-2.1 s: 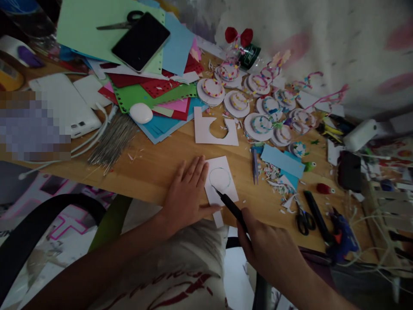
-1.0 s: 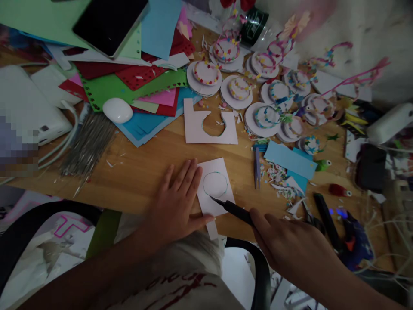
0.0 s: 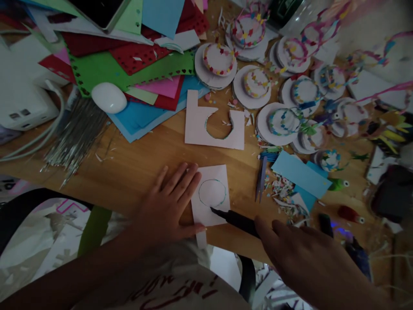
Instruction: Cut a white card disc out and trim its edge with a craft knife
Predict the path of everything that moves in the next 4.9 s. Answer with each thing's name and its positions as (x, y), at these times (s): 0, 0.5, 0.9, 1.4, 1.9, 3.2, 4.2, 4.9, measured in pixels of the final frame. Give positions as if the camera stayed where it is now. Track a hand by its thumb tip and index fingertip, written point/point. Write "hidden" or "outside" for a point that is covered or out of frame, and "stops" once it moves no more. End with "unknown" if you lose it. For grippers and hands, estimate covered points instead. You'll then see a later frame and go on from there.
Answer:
white card with drawn circle: (211, 195) (211, 195) (211, 195) (211, 195) (211, 195) outside (170, 292) (166, 290)
black craft knife: (248, 226) (252, 216) (255, 209) (263, 200) hidden (246, 242) stops
left hand: (205, 225)/(200, 175) (206, 226)/(201, 175) (206, 227)/(201, 175) (205, 228)/(200, 176) (206, 231)/(197, 178) outside/(144, 307) (161, 309)/(170, 255) (162, 302)/(166, 266)
right hand: (286, 245)/(260, 226) (296, 226)/(262, 212) (299, 214)/(259, 202) (304, 202)/(261, 191) unknown

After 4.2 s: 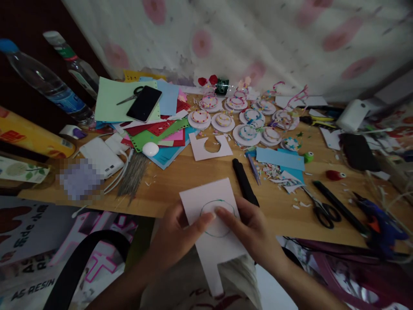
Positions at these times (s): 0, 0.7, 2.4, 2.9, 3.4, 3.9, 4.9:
white card with drawn circle: (215, 222) (212, 221) (210, 191) stops
black craft knife: (245, 183) (245, 183) hidden (253, 190) (242, 186) (236, 183) (238, 187)
left hand: (211, 210)/(209, 204) (211, 212)/(209, 209) (207, 207)/(209, 191) (213, 207)/(216, 193) (215, 208)/(218, 193) (215, 207)/(218, 190) (215, 205)/(218, 188)

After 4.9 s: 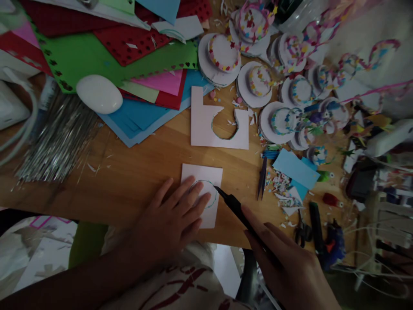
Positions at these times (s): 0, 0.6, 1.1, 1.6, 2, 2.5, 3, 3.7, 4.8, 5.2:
white card with drawn circle: (201, 195) (201, 195) (195, 215) (193, 206) stops
black craft knife: (250, 224) (252, 232) (279, 264) (243, 250) (240, 242) (245, 242) (245, 244) (246, 243) (242, 236) (244, 238)
left hand: (201, 219)/(210, 197) (201, 219)/(210, 196) (209, 248)/(210, 215) (199, 244)/(209, 217) (199, 241)/(208, 216) stops
right hand: (251, 236)/(242, 206) (255, 247)/(251, 215) (272, 275)/(278, 240) (245, 259)/(241, 231) (243, 254)/(235, 223) (246, 253)/(238, 222) (247, 256)/(238, 223) (248, 255)/(241, 223) (248, 249)/(234, 218) (253, 252)/(238, 223)

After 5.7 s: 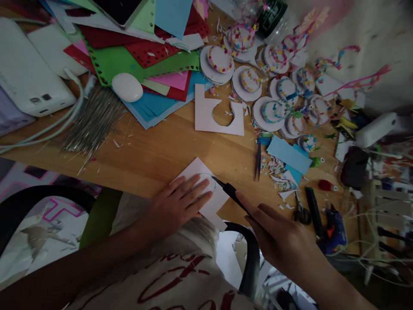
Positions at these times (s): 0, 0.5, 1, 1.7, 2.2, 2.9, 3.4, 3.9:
white card with drawn circle: (199, 187) (199, 187) (203, 190) (204, 194) stops
black craft knife: (244, 207) (246, 211) (276, 219) (243, 210) (243, 210) (247, 219) (247, 231) (306, 211)
left hand: (202, 211)/(211, 193) (202, 210)/(211, 193) (207, 221)/(212, 194) (199, 211)/(208, 191) (200, 209)/(209, 191) (199, 209)/(209, 192) (200, 210)/(209, 192) (195, 218)/(201, 191)
right hand: (253, 219)/(238, 193) (255, 226)/(241, 198) (274, 230)/(269, 196) (250, 218)/(237, 193) (253, 219)/(237, 193) (251, 228)/(238, 199) (248, 239)/(238, 206) (300, 219)/(301, 184)

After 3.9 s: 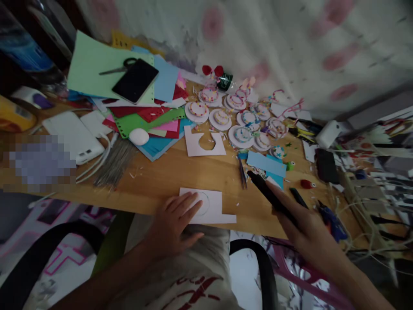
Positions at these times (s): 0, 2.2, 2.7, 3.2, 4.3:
white card with drawn circle: (201, 206) (184, 195) (186, 202) (186, 225) (205, 249)
black craft knife: (274, 200) (239, 191) stops
left hand: (199, 227)/(201, 202) (174, 204)/(184, 192) (183, 234)/(186, 199) (185, 248)/(186, 199) (194, 259)/(202, 241)

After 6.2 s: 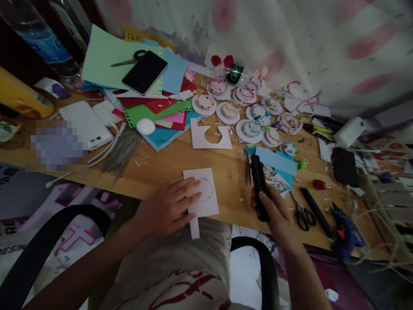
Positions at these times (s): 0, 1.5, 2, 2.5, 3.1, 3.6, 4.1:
white card with drawn circle: (201, 192) (206, 197) (207, 197) (207, 197) (207, 197) (206, 197) (211, 195)
black craft knife: (259, 187) (239, 217) (236, 215) (238, 221) (238, 224) (244, 223) (260, 222)
left hand: (194, 212)/(200, 194) (207, 212)/(210, 197) (208, 213)/(210, 196) (207, 212)/(210, 196) (207, 212)/(210, 196) (211, 213)/(211, 194) (204, 224)/(213, 199)
right hand: (260, 194)/(253, 187) (240, 227)/(237, 207) (239, 234)/(231, 209) (240, 237)/(233, 213) (240, 239)/(234, 214) (246, 231)/(243, 210) (262, 236)/(259, 210)

